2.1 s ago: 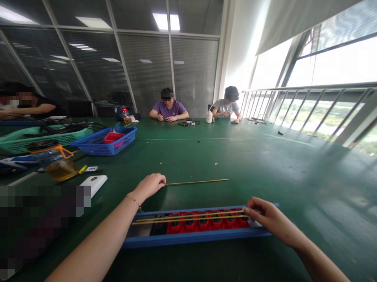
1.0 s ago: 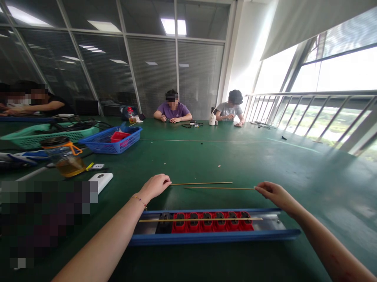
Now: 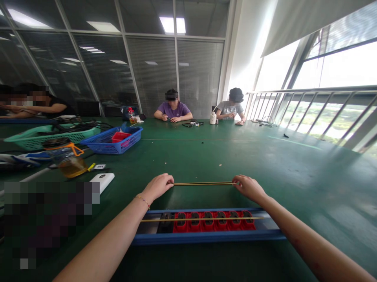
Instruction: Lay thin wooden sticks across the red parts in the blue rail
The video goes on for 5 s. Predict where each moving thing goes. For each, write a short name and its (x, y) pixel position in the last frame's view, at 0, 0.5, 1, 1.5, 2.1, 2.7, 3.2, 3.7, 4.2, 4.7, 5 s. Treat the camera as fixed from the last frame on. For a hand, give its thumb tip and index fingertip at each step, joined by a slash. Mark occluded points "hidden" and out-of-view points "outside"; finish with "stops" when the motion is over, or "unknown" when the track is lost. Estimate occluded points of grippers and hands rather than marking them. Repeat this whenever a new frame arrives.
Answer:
thin wooden stick: (203, 183) (203, 183) (203, 183) (203, 183) (203, 183) (203, 183) (200, 186) (204, 180) (206, 208) (206, 213) (206, 213)
thin wooden stick: (204, 184) (205, 184) (205, 184) (205, 184) (205, 184) (205, 184) (200, 187) (204, 181) (206, 210) (206, 215) (206, 215)
thin wooden stick: (201, 219) (200, 220) (234, 204) (236, 187) (203, 186) (204, 185) (200, 187) (204, 182) (206, 212) (206, 216) (206, 217)
left hand: (173, 184)/(173, 185) (173, 185)/(173, 186) (173, 184)/(173, 186) (175, 184)/(173, 186) (174, 186)/(173, 186) (173, 185)/(173, 186) (167, 185)/(172, 188) (169, 183)/(171, 185) (168, 206)/(170, 206) (167, 211)/(167, 214) (167, 212)/(169, 209)
right hand: (234, 184)/(232, 184) (257, 217)/(260, 225) (289, 187)/(291, 199) (276, 183)/(276, 189) (235, 185)/(233, 186) (236, 190)/(233, 183) (234, 186)/(229, 186) (244, 184)/(241, 187) (254, 203)/(250, 205) (251, 210)/(249, 210) (251, 210)/(246, 209)

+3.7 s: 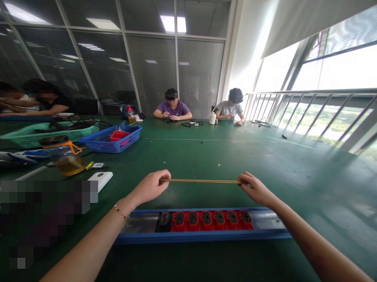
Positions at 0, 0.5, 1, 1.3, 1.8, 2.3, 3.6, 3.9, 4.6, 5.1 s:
thin wooden stick: (202, 180) (204, 208) (203, 213) (203, 212) (200, 213) (188, 207) (196, 185) (200, 186) stops
thin wooden stick: (202, 181) (204, 209) (203, 214) (203, 215) (199, 216) (199, 216) (198, 214) (226, 204) (211, 187) (201, 188)
thin wooden stick: (202, 182) (204, 211) (203, 216) (204, 217) (200, 218) stops
left hand: (167, 183)/(169, 184) (166, 205)/(168, 205) (165, 211)/(164, 213) (165, 211)/(167, 208) (158, 212)/(153, 221) (129, 206)/(131, 199) (163, 182)/(160, 184) (167, 186)/(165, 187) (172, 185)/(166, 189) (171, 187)/(169, 188)
right hand: (242, 184)/(239, 187) (251, 203)/(248, 205) (248, 210)/(246, 210) (248, 210)/(243, 209) (247, 210)/(243, 212) (248, 211)/(243, 213) (254, 209)/(254, 216) (278, 192)/(278, 204) (250, 188)/(250, 191) (233, 188)/(229, 186)

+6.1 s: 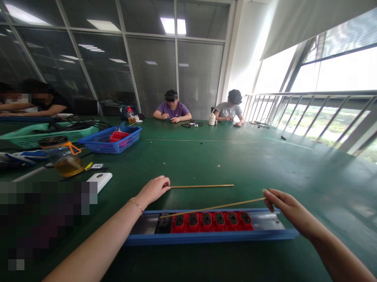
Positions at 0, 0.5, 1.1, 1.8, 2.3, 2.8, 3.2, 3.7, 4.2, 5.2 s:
thin wooden stick: (201, 186) (201, 186) (201, 186) (200, 189) (204, 187) (204, 210) (202, 214) (202, 213) (202, 214) (177, 199)
thin wooden stick: (202, 186) (202, 186) (202, 186) (200, 190) (204, 188) (204, 211) (203, 215) (203, 216) (200, 216) (200, 216)
thin wooden stick: (213, 208) (234, 189) (199, 188) (200, 190) (204, 189) (204, 213) (203, 217) (203, 218) (200, 219) (200, 219)
left hand: (170, 188)/(169, 189) (171, 187)/(169, 189) (171, 188)/(169, 189) (166, 190)/(168, 192) (168, 188)/(172, 185) (166, 206)/(167, 206) (165, 211)/(164, 214) (166, 211)/(166, 214) (161, 212)/(157, 219) (122, 191)/(126, 182)
right hand: (265, 193)/(269, 207) (275, 189)/(276, 198) (232, 186)/(231, 189) (234, 189)/(230, 188) (244, 194)/(241, 194) (246, 207)/(246, 211) (247, 210)/(249, 215) (247, 211)/(247, 215) (247, 211)/(247, 215) (248, 213)/(244, 214)

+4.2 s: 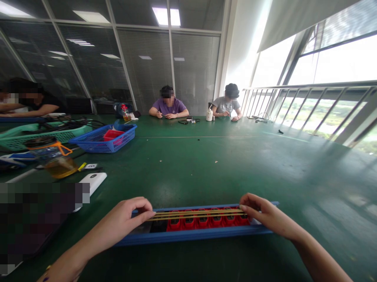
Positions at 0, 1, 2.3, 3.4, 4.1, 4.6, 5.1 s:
thin wooden stick: (196, 211) (169, 198) (198, 179) stops
thin wooden stick: (196, 215) (196, 215) (194, 211) (205, 181) (199, 180) stops
thin wooden stick: (196, 217) (196, 217) (196, 217) (196, 217) (196, 217) (188, 215) (228, 180)
left hand: (154, 211)/(151, 218) (112, 192)/(117, 182) (165, 181)/(166, 183) stops
right hand: (243, 207)/(243, 211) (244, 208)/(240, 210) (251, 198)/(253, 207) (239, 181)/(236, 180) (234, 179)/(233, 181) (242, 207)/(244, 208) (271, 179)/(268, 182)

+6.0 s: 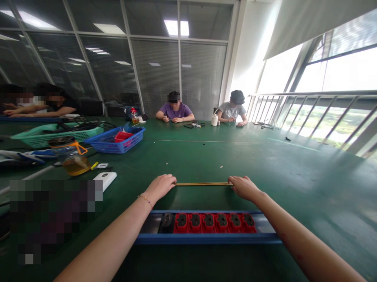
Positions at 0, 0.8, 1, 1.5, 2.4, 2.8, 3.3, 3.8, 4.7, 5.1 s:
thin wooden stick: (203, 183) (204, 179) (206, 182) (207, 186) (205, 186) (212, 189) (207, 212) (207, 212) (204, 209) (213, 195)
thin wooden stick: (203, 184) (204, 180) (206, 183) (207, 187) (206, 188) (212, 191) (208, 214) (209, 216) (213, 215) (213, 215)
thin wooden stick: (203, 185) (204, 181) (206, 184) (207, 188) (206, 189) (212, 193) (208, 216) (209, 218) (216, 218) (216, 218)
left hand: (174, 185)/(175, 186) (178, 182)/(178, 183) (182, 184)/(181, 185) (181, 187)/(179, 192) (179, 182)/(176, 189) (180, 185)/(178, 191) (170, 205)/(172, 205) (171, 209)/(173, 214) (170, 211)/(173, 211) (169, 210)/(174, 196)
right hand: (234, 186)/(230, 185) (237, 182)/(233, 181) (237, 185)/(232, 183) (239, 188)/(233, 185) (234, 191)/(230, 189) (246, 192)/(246, 198) (244, 208)/(248, 213) (244, 210)/(242, 213) (246, 209)/(242, 212) (251, 191)/(251, 195)

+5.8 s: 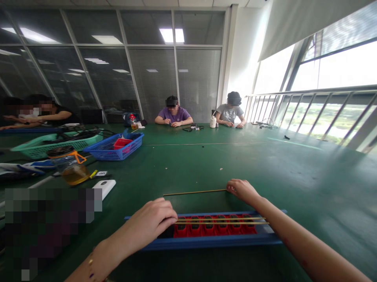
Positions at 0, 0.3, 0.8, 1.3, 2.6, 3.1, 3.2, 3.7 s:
thin wooden stick: (196, 193) (196, 192) (196, 190) (201, 191) (206, 190) (204, 190) (201, 191) (201, 192)
thin wooden stick: (214, 219) (218, 218) (197, 199) (201, 193) (206, 191) (204, 192) stops
thin wooden stick: (216, 223) (216, 223) (216, 223) (216, 223) (208, 197) (204, 194) stops
left hand: (176, 219)/(178, 224) (179, 215)/(177, 224) (167, 197)/(165, 201) (179, 193)/(179, 195) (177, 199)/(177, 201) (177, 195)/(179, 193) (172, 194)/(176, 194) (169, 195)/(173, 196)
right hand: (229, 188)/(228, 191) (230, 189)/(229, 190) (230, 190)/(228, 191) (227, 190)/(224, 192) (237, 185)/(233, 186) (232, 191)/(229, 191) (232, 191)/(230, 192) (235, 193)/(230, 192)

